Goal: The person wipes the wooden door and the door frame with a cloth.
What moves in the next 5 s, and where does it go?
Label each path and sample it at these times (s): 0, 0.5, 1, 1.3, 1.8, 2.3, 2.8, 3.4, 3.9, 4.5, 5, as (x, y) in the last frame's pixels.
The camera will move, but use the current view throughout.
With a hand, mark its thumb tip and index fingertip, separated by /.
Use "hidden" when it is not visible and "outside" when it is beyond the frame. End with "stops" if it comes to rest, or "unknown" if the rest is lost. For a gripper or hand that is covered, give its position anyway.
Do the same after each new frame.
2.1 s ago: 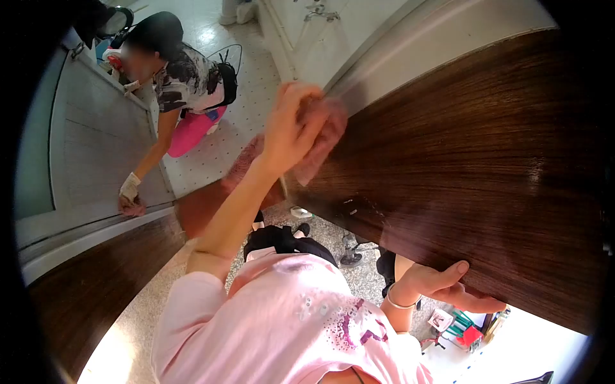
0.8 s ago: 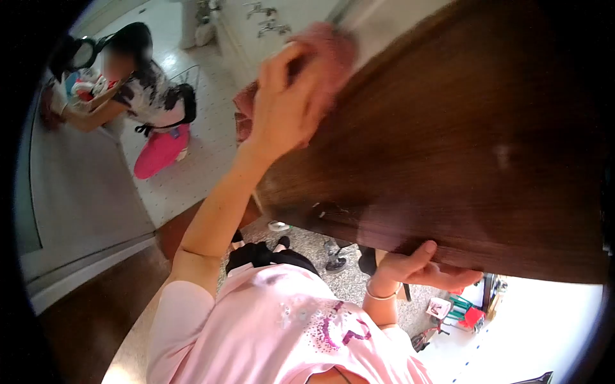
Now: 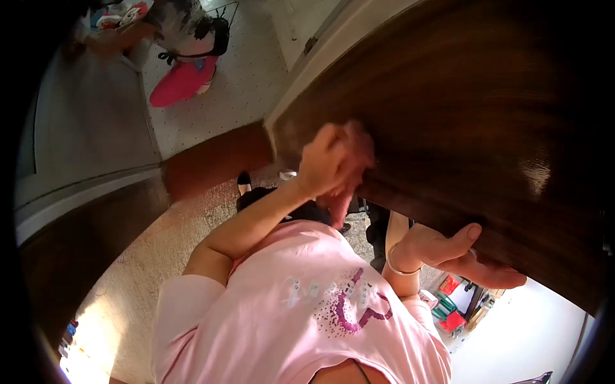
pink cloth: (351, 168) (356, 156) (352, 165) (363, 179) (352, 154) (357, 160) (340, 184) (393, 196) (316, 153) (338, 179) (328, 192)
left hand: (356, 160)/(352, 152) (359, 148)/(357, 146) (359, 153)/(356, 157) (366, 156)/(359, 153) (356, 146)/(349, 147) (367, 152)/(354, 144) (351, 157)/(342, 148) (393, 182)/(384, 171) (368, 154)/(366, 152) (344, 159)/(341, 156) (338, 155)/(335, 155)
right hand: (476, 221)/(535, 270) (468, 229)/(477, 216) (466, 228)/(470, 213) (464, 224)/(466, 209) (461, 223)/(462, 207) (461, 224)/(461, 207) (467, 223)/(466, 203) (458, 220)/(458, 206) (460, 211)/(458, 199) (461, 211)/(458, 194) (457, 211)/(455, 194)

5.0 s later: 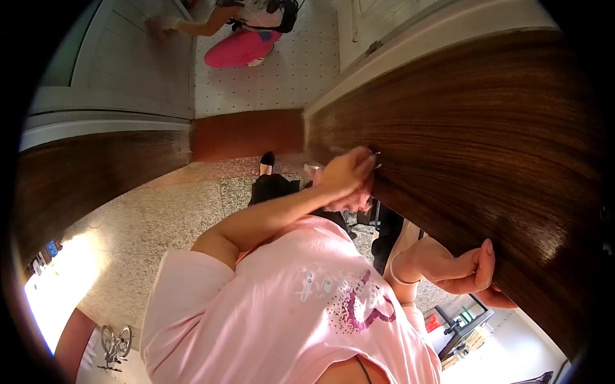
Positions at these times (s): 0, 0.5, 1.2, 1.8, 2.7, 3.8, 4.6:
pink cloth: (352, 197) (352, 195) (357, 195) (357, 188) (356, 215) (350, 204) (397, 145)
left hand: (373, 162)/(369, 162) (375, 167)/(370, 169) (378, 169)/(373, 170) (378, 166)/(372, 165) (389, 188)/(382, 184) (387, 185)/(378, 185) (412, 191)/(422, 174)
right hand: (481, 255)/(485, 237) (473, 260)/(478, 248) (479, 259)/(483, 245) (469, 254)/(472, 243) (478, 256)/(478, 240) (475, 248)/(476, 234) (466, 244)/(468, 234)

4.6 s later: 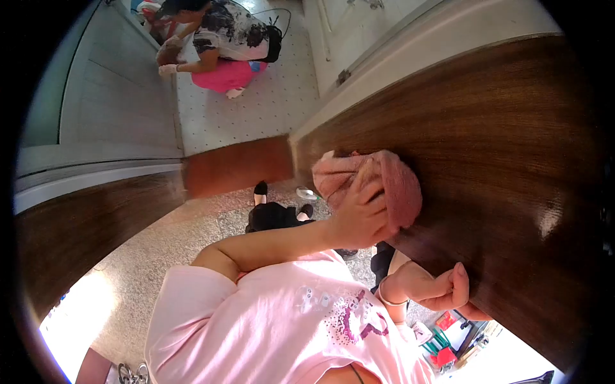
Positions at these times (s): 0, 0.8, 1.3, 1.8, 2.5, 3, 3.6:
pink cloth: (375, 182) (458, 112) (350, 112) (348, 169) (333, 229) (317, 263) (378, 215)
left hand: (395, 224)/(402, 208) (461, 162)/(461, 130) (362, 122)/(361, 104) (350, 173)/(350, 156) (339, 241)/(342, 209) (359, 245)/(376, 235) unknown
right hand: (448, 273)/(449, 265) (447, 270)/(446, 262) (457, 272)/(454, 259) (459, 268)/(455, 258) (323, 249)/(363, 239) (319, 270)/(343, 262) (366, 205)/(373, 210)

